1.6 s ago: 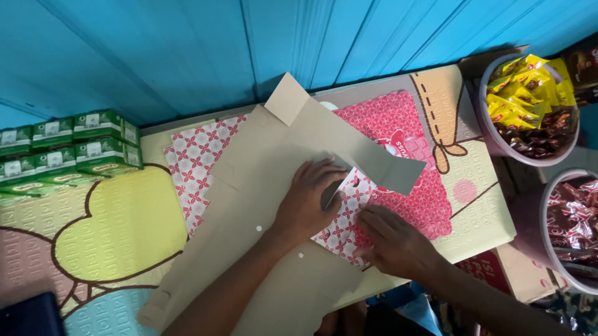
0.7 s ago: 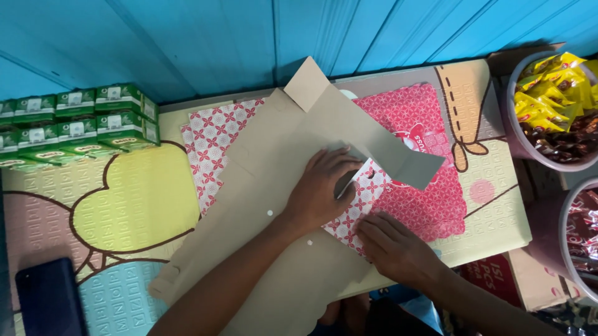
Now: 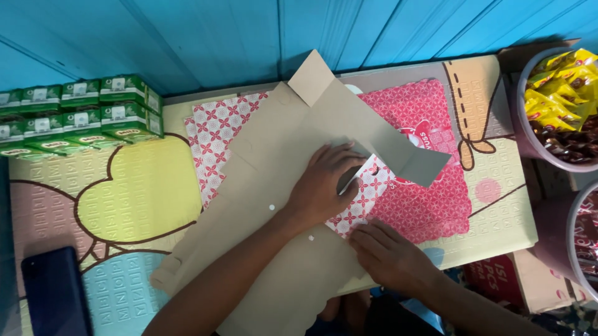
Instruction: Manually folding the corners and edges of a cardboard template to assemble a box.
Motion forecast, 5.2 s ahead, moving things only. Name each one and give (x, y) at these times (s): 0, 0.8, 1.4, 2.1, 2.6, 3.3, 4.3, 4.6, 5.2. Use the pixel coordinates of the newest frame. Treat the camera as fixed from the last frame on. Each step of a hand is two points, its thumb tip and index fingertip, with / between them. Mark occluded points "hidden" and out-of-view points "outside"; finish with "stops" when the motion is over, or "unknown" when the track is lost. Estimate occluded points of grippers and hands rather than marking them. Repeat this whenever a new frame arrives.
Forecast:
right hand: (358, 251)/(350, 243) (373, 226)/(366, 218) (378, 216)/(373, 206) (387, 201)/(384, 192) (380, 210)/(377, 201) (377, 223)/(369, 212) (359, 244)/(356, 235) (356, 250)/(349, 241) (369, 233)/(360, 225)

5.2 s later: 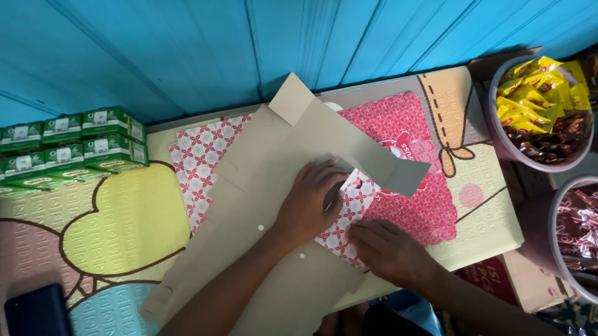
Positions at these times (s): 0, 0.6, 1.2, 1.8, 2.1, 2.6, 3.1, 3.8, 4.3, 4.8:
left hand: (339, 195)/(349, 179) (342, 195)/(351, 177) (342, 194)/(351, 176) (342, 194)/(351, 177) (342, 194)/(351, 177) (343, 195)/(349, 177) (340, 195)/(349, 178) (342, 192)/(352, 176) (342, 188)/(352, 177) (331, 180)/(344, 165)
right hand: (358, 246)/(349, 239) (364, 226)/(358, 218) (371, 212)/(365, 204) (363, 222)/(361, 213) (362, 239)/(357, 232) (350, 254)/(347, 246) (351, 255)/(347, 248) (366, 223)/(362, 215) (372, 211)/(368, 202) (344, 248)/(339, 211)

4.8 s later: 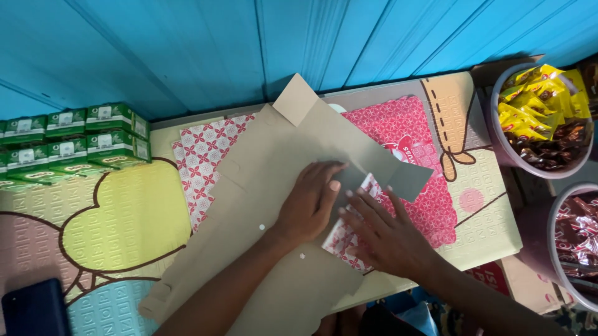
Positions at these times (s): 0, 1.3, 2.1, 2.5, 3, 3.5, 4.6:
left hand: (335, 181)/(348, 166) (338, 186)/(351, 171) (339, 190)/(352, 172) (338, 192)/(351, 172) stops
right hand: (346, 250)/(341, 213) (341, 256)/(332, 218) (371, 289)/(372, 242) (336, 262)/(332, 217) (333, 261)/(330, 215) (355, 268)/(348, 227) (379, 283)/(376, 246)

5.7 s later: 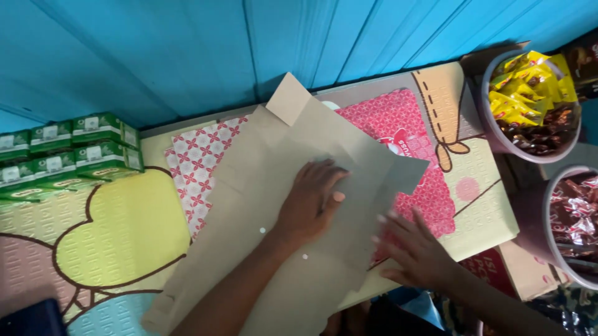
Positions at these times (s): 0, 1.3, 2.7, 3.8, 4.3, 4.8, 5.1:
cardboard box template with red floral print: (270, 217) (269, 216) (250, 225) (292, 238) (310, 236) (321, 226) (322, 227)
left hand: (342, 196)/(350, 176) (351, 190)/(345, 153) (309, 167)/(325, 161) (220, 285)/(208, 273) outside/(280, 321) outside (317, 334)/(306, 305)
right hand: (381, 277)/(376, 240) (330, 232)/(340, 169) (357, 267)/(356, 263) (362, 210)/(369, 230) (396, 168)/(377, 155) (279, 158)/(263, 133) (322, 178)/(301, 178)

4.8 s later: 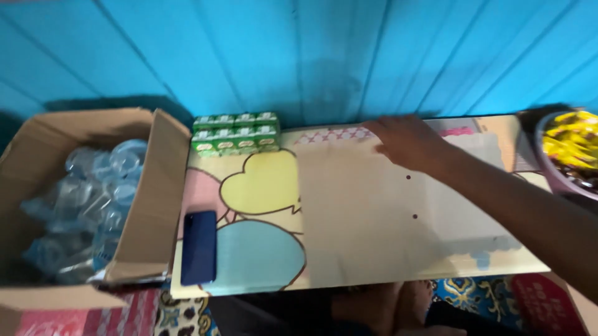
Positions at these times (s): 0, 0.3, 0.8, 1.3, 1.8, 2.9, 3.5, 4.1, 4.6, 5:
cardboard box template with red floral print: (397, 200) (397, 206) (397, 218) (400, 203) (403, 198) (401, 210) (401, 208) (399, 206) (384, 194) (362, 199)
left hand: outside/(466, 325) (384, 280)/(378, 256) (381, 271)/(362, 238) (371, 203)/(353, 180) (371, 199)/(355, 176) (368, 203)/(358, 184) (372, 202)/(365, 182) (362, 200)/(360, 194) (364, 195)/(339, 164) (347, 167)/(346, 190)
right hand: (375, 147)/(367, 131) (399, 178)/(382, 175) (374, 200)/(375, 192) (375, 169)/(365, 152) (350, 167)/(340, 155) (374, 178)/(365, 176) (381, 174)/(374, 175) (382, 166)/(370, 151) (366, 193)/(363, 177) (402, 256)/(370, 177)

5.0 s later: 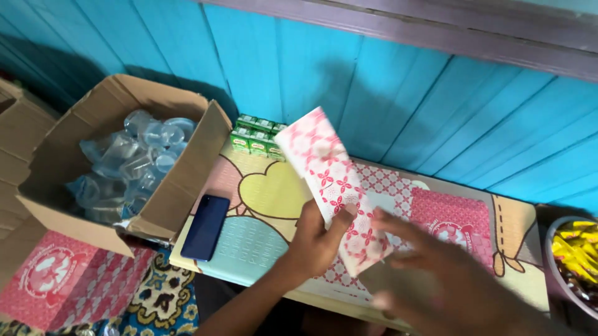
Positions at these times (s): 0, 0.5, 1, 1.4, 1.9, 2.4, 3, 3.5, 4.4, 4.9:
cardboard box template with red floral print: (360, 238) (406, 220) (421, 246) (385, 230) (383, 229) (384, 231) (382, 227) (378, 219) (379, 211) (389, 204)
left hand: (355, 208)/(349, 226) (459, 263)/(463, 254) (451, 273)/(459, 250) (450, 269)/(450, 257) (454, 262)/(453, 251) (455, 268)/(450, 252) (450, 263)/(447, 251) (436, 249)/(435, 236) (431, 242)/(424, 225) (438, 237)/(426, 223)
right hand: (378, 298)/(373, 222) (489, 235)/(453, 238) (459, 244)/(472, 264) (473, 254)/(474, 274) (479, 261)/(477, 272) (474, 274)/(468, 279) (474, 274)/(469, 281) (457, 270)/(445, 271) (444, 269)/(443, 270) (431, 263)/(439, 282)

